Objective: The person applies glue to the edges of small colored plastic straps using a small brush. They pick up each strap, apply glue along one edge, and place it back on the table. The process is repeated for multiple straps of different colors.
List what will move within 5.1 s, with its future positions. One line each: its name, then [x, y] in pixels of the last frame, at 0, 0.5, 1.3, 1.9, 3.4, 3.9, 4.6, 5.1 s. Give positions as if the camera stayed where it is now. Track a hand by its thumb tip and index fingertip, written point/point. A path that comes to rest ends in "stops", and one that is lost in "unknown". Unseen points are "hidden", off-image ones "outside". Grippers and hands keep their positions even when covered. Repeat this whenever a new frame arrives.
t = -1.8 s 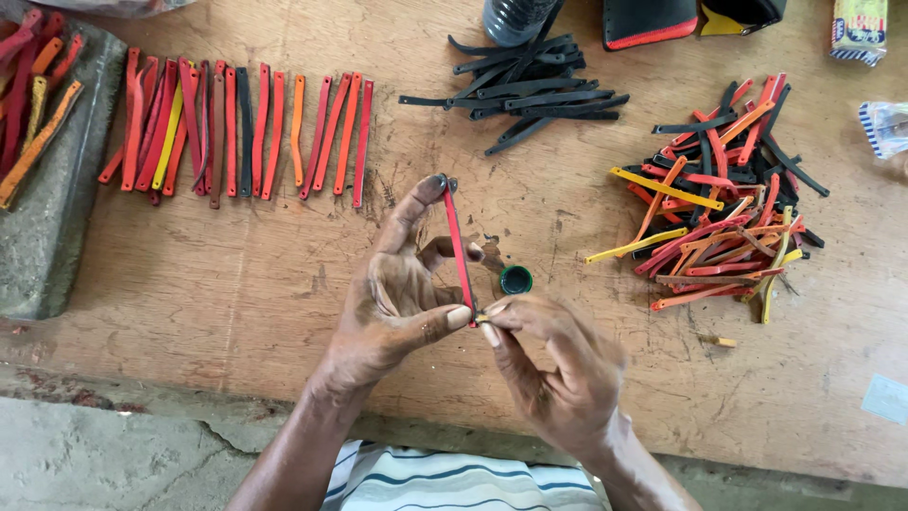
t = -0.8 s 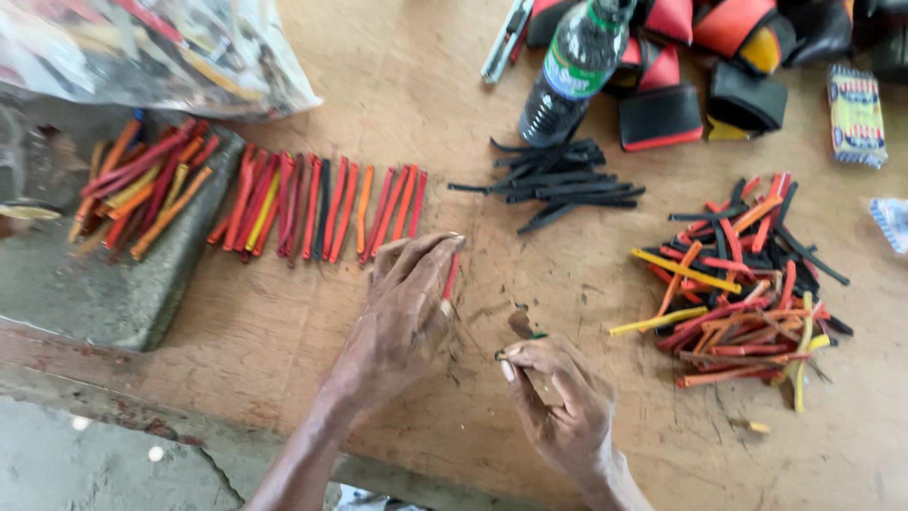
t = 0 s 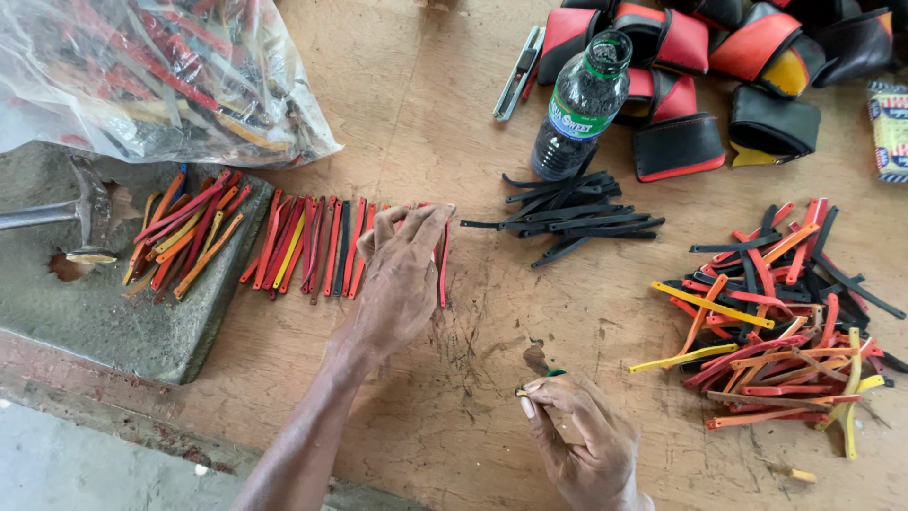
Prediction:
left hand: [425, 260]/[448, 205] [420, 255]/[447, 216] [460, 262]/[436, 228] [408, 250]/[418, 228] [437, 233]/[413, 180] [389, 250]/[377, 274] [419, 256]/[410, 245] [429, 254]/[417, 249]

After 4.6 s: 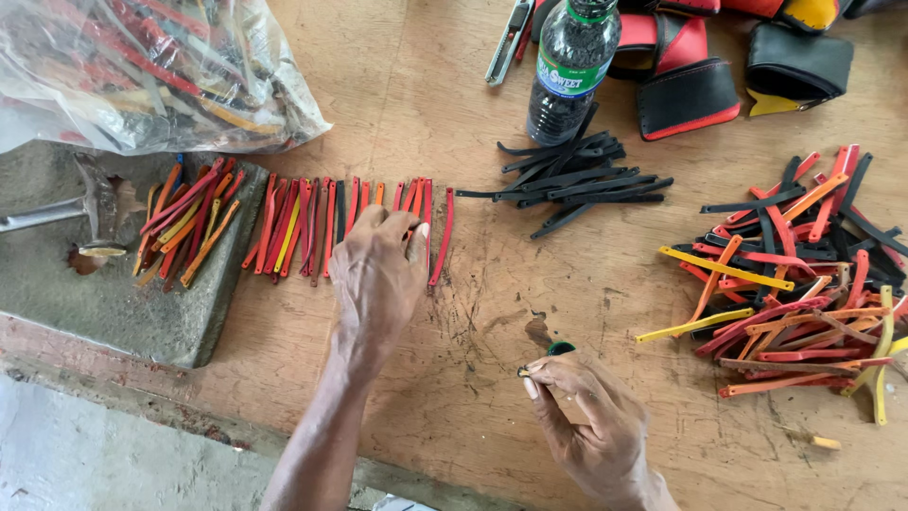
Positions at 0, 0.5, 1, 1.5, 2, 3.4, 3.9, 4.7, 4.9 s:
red strap: [427, 220] [434, 213] [432, 212] [485, 328] [497, 338] [492, 313] [481, 301] [431, 332] [431, 332]
small glue applicator: [524, 372] [524, 369] [545, 363] [548, 316] [539, 270] [504, 316] [480, 370] [555, 366] [561, 360]
left hand: [419, 235]/[410, 225] [430, 233]/[417, 229] [425, 224]/[416, 219] [492, 329]/[498, 292] [491, 338]/[504, 300] [490, 317]/[490, 278] [478, 308]/[470, 266] [409, 337]/[378, 287] [414, 323]/[423, 301]
right hand: [532, 379]/[541, 367] [530, 380]/[540, 369] [551, 378]/[558, 364] [564, 336]/[575, 318] [547, 286]/[557, 265] [508, 330]/[518, 315] [488, 382]/[492, 371] [565, 381]/[573, 362] [571, 376]/[579, 357]

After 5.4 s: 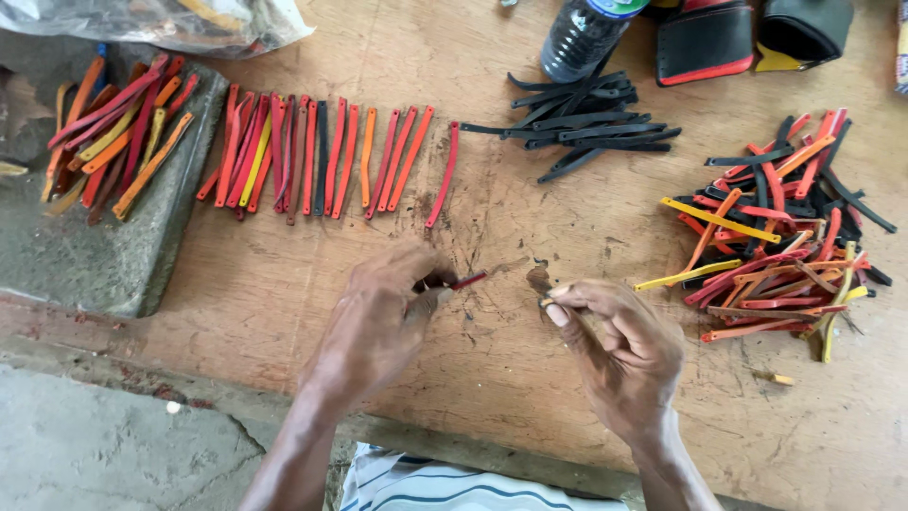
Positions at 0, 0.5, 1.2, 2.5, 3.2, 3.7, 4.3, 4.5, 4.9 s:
red strap: [457, 284] [495, 306] [482, 333] [488, 302] [463, 253] [457, 164] [455, 179] [454, 191] [471, 195]
small glue applicator: [548, 301] [525, 287] [537, 272] [499, 294] [469, 342] [483, 325] [493, 311] [498, 313] [574, 295]
left hand: [445, 294]/[451, 275] [483, 323]/[488, 308] [487, 318]/[493, 295] [478, 281]/[479, 269] [459, 249]/[453, 228] [453, 159]/[442, 143] [437, 201]/[435, 174] [429, 190]/[434, 173] [465, 219]/[454, 190]
right hand: [558, 309]/[565, 291] [533, 300]/[542, 280] [545, 282]/[561, 268] [509, 305]/[520, 288] [477, 352]/[484, 339] [490, 331]/[501, 321] [499, 319]/[509, 307] [503, 321]/[513, 308] [580, 308]/[585, 285]

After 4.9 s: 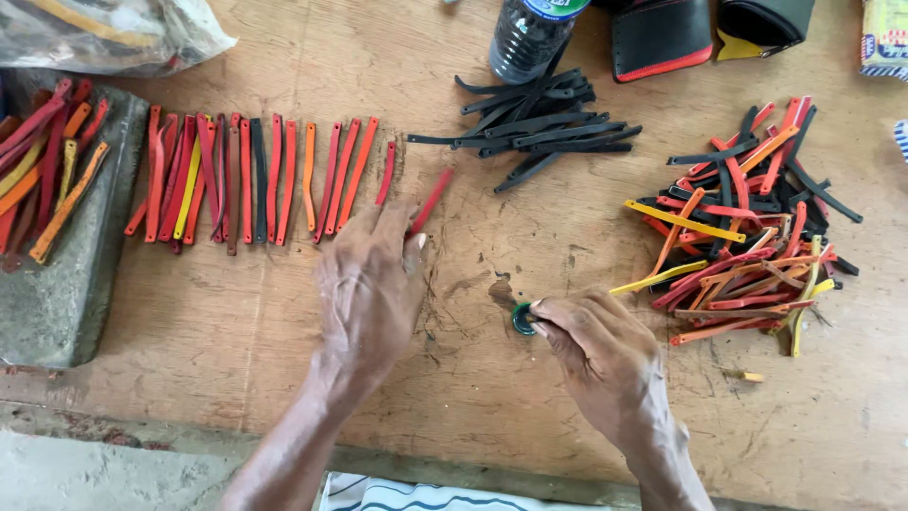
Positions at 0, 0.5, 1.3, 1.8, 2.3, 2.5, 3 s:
red strap: [423, 213] [436, 224] [487, 314] [492, 321] [487, 292] [478, 280] [461, 254]
small glue applicator: [531, 315] [531, 318] [535, 262] [532, 254] [505, 278] [492, 288] [472, 320]
left hand: [418, 239]/[405, 209] [418, 255]/[418, 232] [475, 315]/[484, 282] [483, 320]/[489, 285] [474, 292]/[478, 261] [468, 281]/[469, 247] [454, 259]/[451, 225]
right hand: [539, 327]/[541, 305] [539, 331]/[540, 309] [542, 272]/[556, 254] [537, 266]/[553, 244] [511, 293]/[523, 272] [500, 303]/[511, 281] [473, 336]/[486, 319]

